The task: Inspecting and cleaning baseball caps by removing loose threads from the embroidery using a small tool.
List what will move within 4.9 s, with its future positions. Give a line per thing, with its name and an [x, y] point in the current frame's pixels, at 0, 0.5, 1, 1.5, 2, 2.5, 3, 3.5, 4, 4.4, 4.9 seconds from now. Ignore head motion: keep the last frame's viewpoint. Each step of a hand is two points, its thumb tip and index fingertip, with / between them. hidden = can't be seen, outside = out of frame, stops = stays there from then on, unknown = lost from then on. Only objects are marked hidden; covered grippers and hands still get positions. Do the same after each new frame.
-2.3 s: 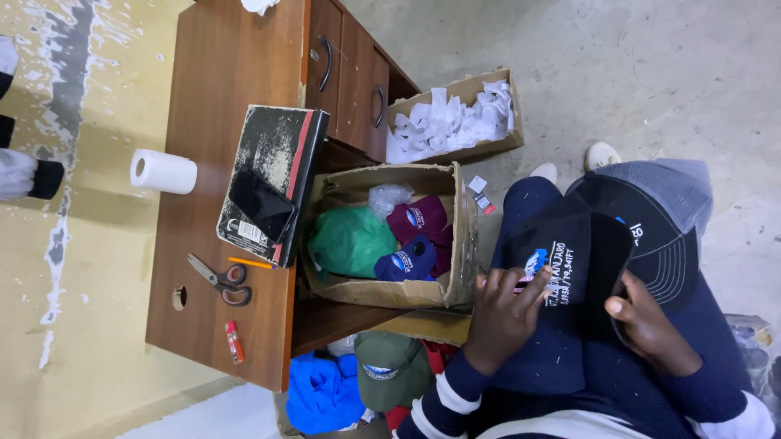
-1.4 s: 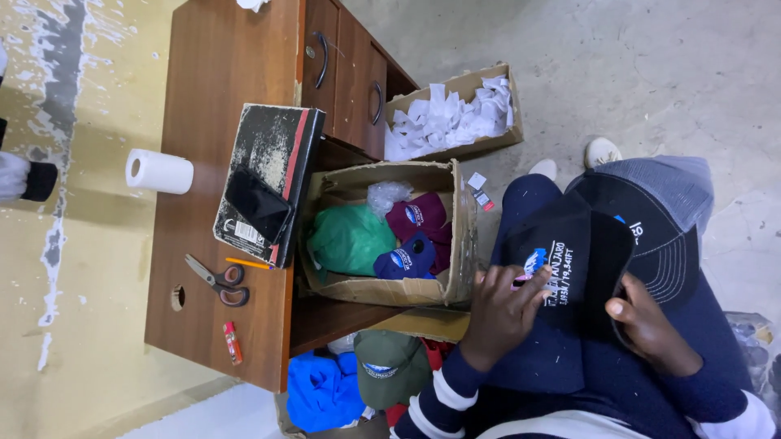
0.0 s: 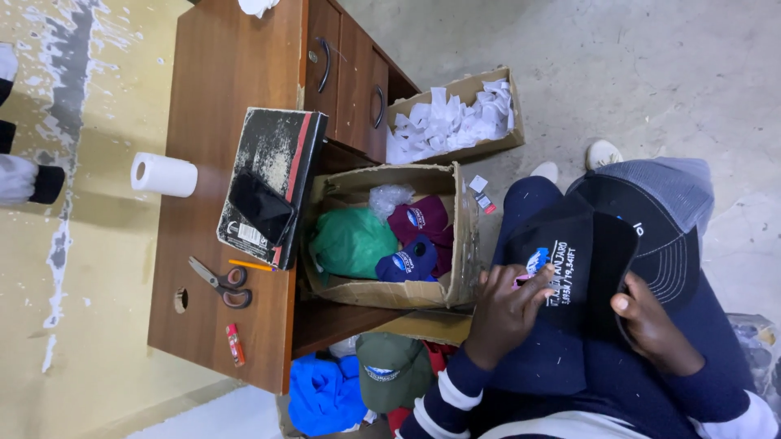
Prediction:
right hand: [616, 300]/[590, 264] [612, 301]/[590, 268] [615, 299]/[592, 266] [610, 308]/[590, 270] [611, 314]/[592, 273] [606, 324]/[593, 273] [600, 324]/[591, 274] [605, 326]/[595, 275] stops

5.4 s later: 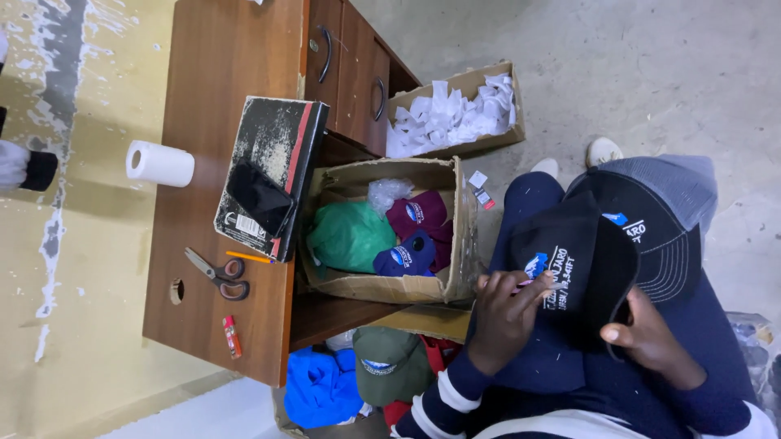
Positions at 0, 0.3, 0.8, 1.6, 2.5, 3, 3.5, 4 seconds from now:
right hand: [604, 330]/[598, 274] [607, 340]/[600, 287] [604, 347]/[596, 293] [598, 350]/[590, 288] [598, 352]/[591, 294] [608, 359]/[600, 289] [621, 354]/[612, 285] [611, 354]/[606, 275]

